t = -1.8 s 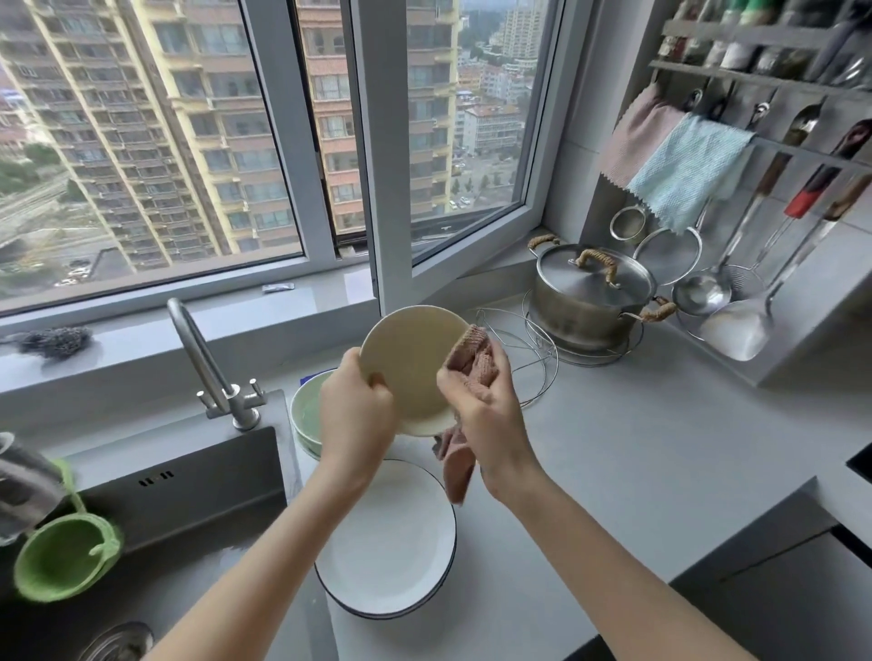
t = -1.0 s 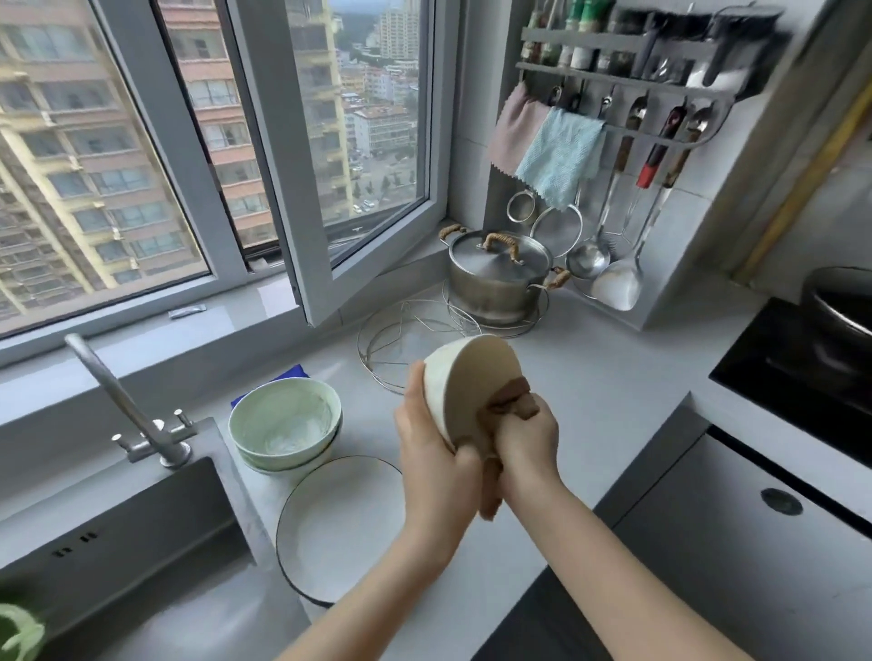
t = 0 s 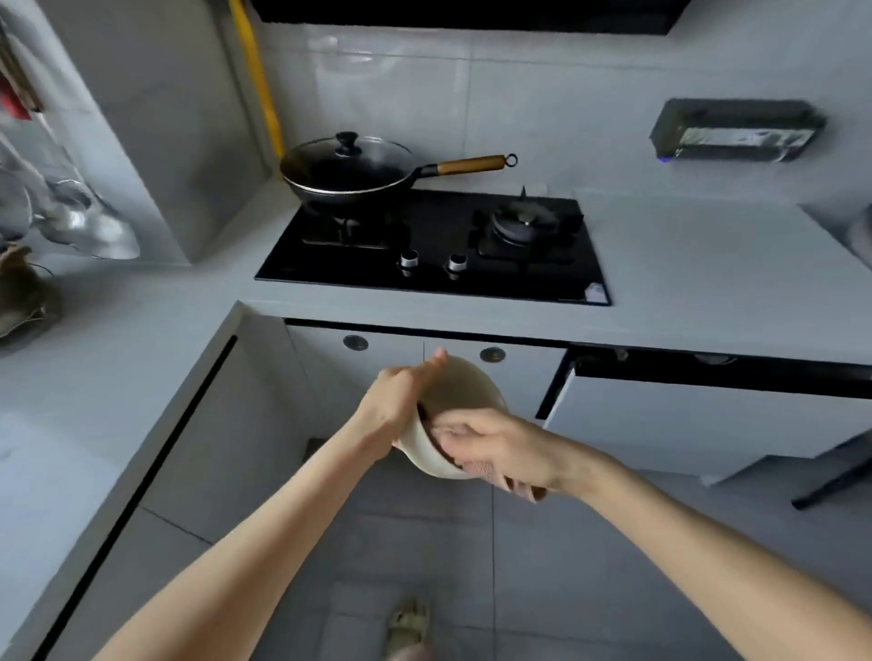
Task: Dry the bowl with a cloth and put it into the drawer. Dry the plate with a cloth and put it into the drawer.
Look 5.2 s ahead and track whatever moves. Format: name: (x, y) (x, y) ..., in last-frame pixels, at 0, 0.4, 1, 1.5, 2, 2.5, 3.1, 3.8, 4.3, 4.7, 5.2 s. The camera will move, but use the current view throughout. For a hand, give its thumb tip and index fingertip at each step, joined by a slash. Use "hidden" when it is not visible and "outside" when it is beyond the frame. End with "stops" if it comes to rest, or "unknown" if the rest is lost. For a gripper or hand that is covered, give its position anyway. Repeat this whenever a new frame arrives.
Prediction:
cream ceramic bowl: (452, 413) (608, 316) (810, 324) outside (857, 416) (827, 470) (854, 491) hidden hidden hidden hidden
pink drying cloth: (499, 470) (712, 405) (870, 384) outside outside (870, 506) outside (630, 483) (263, 583) outside outside
pull-out dish rack drawer: (708, 416) (708, 416) (706, 389) (718, 394) (758, 418) (794, 424) (794, 424) (794, 424) hidden hidden hidden
left hand: (446, 341)/(452, 371) (566, 289)/(582, 306) (688, 364)/(687, 359) (697, 385)/(690, 388) (728, 454)/(708, 443) (743, 430)/(728, 429) (743, 437)/(727, 438) (580, 552)/(576, 538) outside outside outside
right hand: (438, 438)/(419, 445) (665, 355)/(666, 356) (823, 337)/(821, 336) outside (846, 425)/(848, 408) (815, 480)/(819, 457) (806, 453)/(809, 449) (586, 417)/(599, 471) (176, 513)/(182, 595) outside outside

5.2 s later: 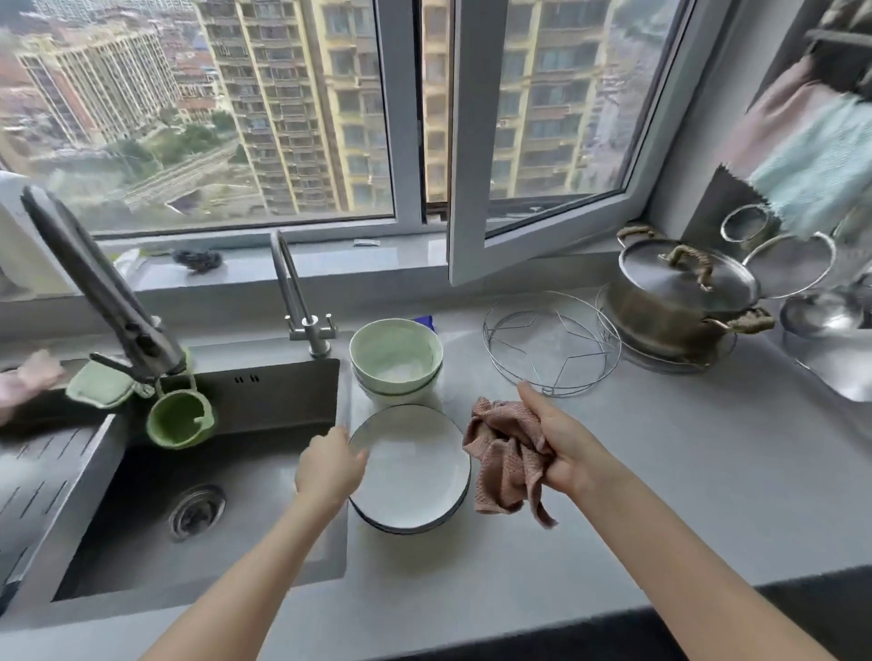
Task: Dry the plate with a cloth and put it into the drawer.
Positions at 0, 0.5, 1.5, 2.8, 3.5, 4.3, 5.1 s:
pink drying cloth: (508, 455) (494, 452) (483, 446) (442, 398) (408, 363) (372, 385) (474, 347)
white plate with dark rim: (407, 465) (408, 469) (374, 457) (371, 388) (389, 400) (379, 391) (403, 372)
left hand: (360, 445)/(343, 442) (362, 468)/(352, 466) (336, 424)/(333, 421) (323, 358)/(325, 374) (329, 325)/(360, 346) (328, 313)/(354, 347) (336, 287)/(336, 335)
right hand: (511, 381)/(481, 413) (495, 389)/(471, 417) (483, 388)/(465, 400) (412, 401)/(421, 383) (345, 410)/(363, 343) (376, 370)/(363, 335) (431, 318)/(421, 325)

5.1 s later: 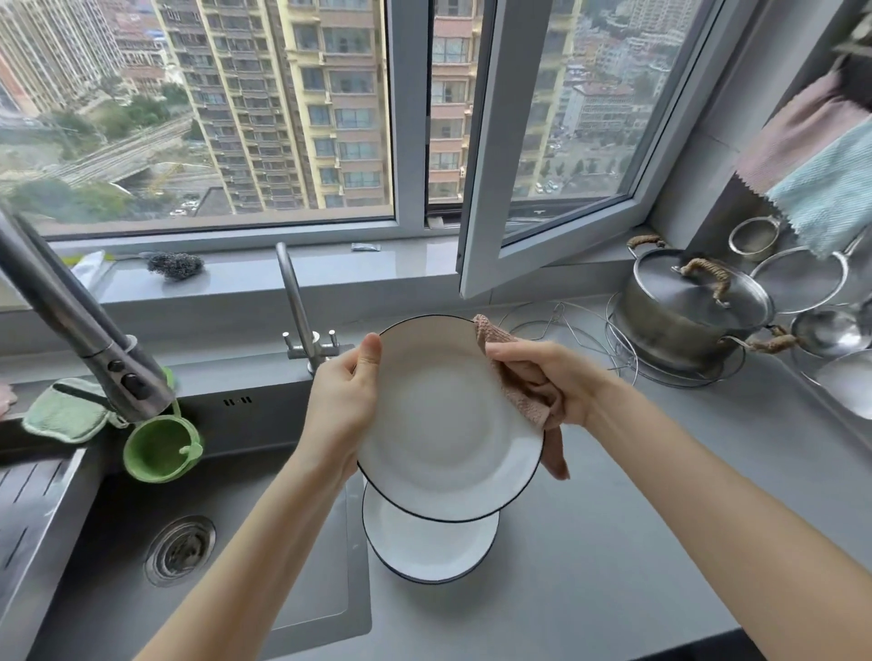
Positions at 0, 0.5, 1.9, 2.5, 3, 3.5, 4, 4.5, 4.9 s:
pink drying cloth: (529, 391) (505, 405) (568, 408) (669, 517) outside hidden hidden hidden hidden
white plate with dark rim: (448, 418) (434, 360) (467, 398) (619, 429) outside hidden hidden hidden hidden
left hand: (374, 326)/(374, 380) (343, 377)/(347, 363) (435, 301)/(459, 313) (529, 389)/(550, 413) outside unknown
right hand: (479, 358)/(465, 364) (481, 368)/(478, 356) (527, 387)/(519, 359) (656, 470)/(672, 484) outside unknown

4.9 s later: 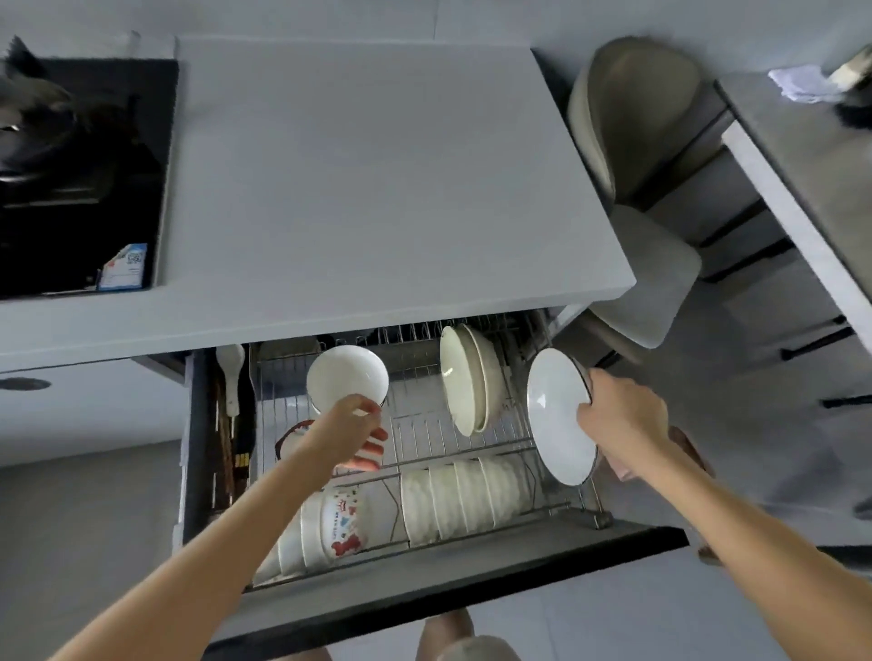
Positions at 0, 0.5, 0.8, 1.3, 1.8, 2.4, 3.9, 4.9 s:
pink drying cloth: (629, 463) (571, 389) (549, 391) (539, 395) (532, 403) (536, 410) outside hidden
white plate with dark rim: (561, 416) (511, 370) (502, 371) (494, 370) (494, 369) (496, 367) hidden hidden
left hand: (381, 414)/(384, 414) (396, 416)/(396, 421) (391, 413)/(391, 418) (384, 403)/(387, 405) (371, 404)/(374, 407) (393, 423)/(396, 429) outside unknown
right hand: (589, 399)/(592, 388) (532, 361)/(531, 354) (515, 364)/(515, 355) (499, 374)/(496, 355) (495, 379)/(494, 363) (490, 376)/(498, 347) outside unknown

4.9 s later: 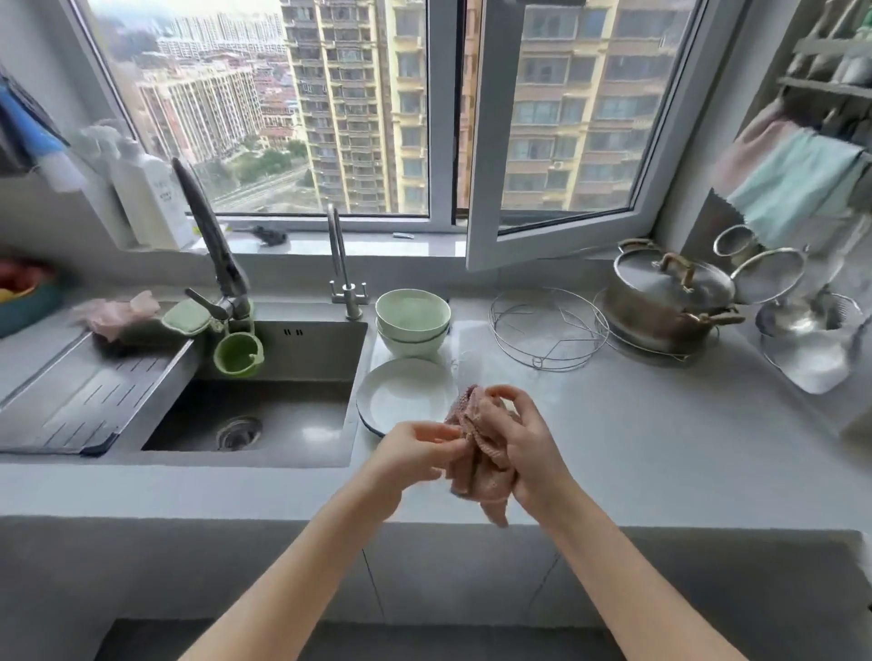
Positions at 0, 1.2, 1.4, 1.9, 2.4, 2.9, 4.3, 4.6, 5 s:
pink drying cloth: (480, 450) (480, 377) (479, 374) (420, 343) (371, 333) (405, 379) (435, 326) (449, 323) (467, 330)
white plate with dark rim: (406, 394) (401, 389) (394, 382) (372, 367) (363, 366) (373, 332) (398, 333) (401, 314) (418, 329)
left hand: (464, 445)/(464, 439) (365, 386)/(373, 378) (363, 376)/(353, 362) (352, 344)/(336, 345) (346, 311)/(355, 316) (339, 292)/(337, 284) (363, 272)/(371, 300) (348, 268)/(353, 294) (373, 292)/(390, 296)
right hand: (481, 400)/(482, 397) (480, 352)/(487, 338) (478, 349)/(486, 333) (424, 317)/(428, 301) (350, 355)/(350, 333) (398, 352)/(400, 354) (422, 318)/(435, 312) (433, 321)/(426, 316) (452, 336)/(455, 322)

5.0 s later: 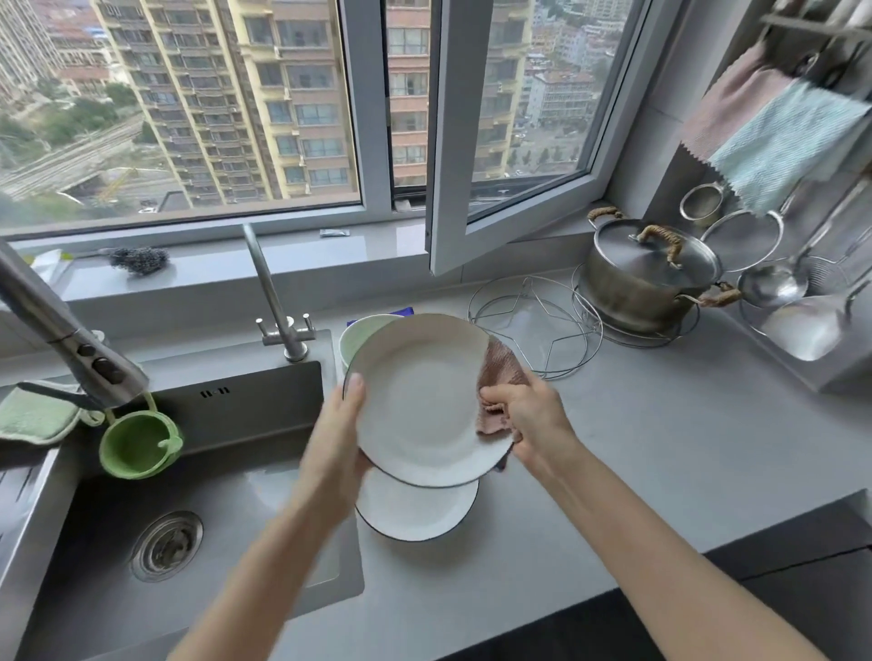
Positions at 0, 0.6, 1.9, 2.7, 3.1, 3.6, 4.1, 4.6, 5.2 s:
pink drying cloth: (500, 391) (493, 377) (548, 504) outside hidden hidden hidden hidden hidden
white plate with dark rim: (431, 399) (421, 395) (482, 454) outside hidden hidden hidden hidden hidden
left hand: (365, 371)/(382, 364) (339, 343)/(361, 346) (412, 427)/(424, 428) outside outside unknown
right hand: (479, 401)/(482, 384) (466, 380)/(466, 387) (516, 496)/(539, 491) outside unknown

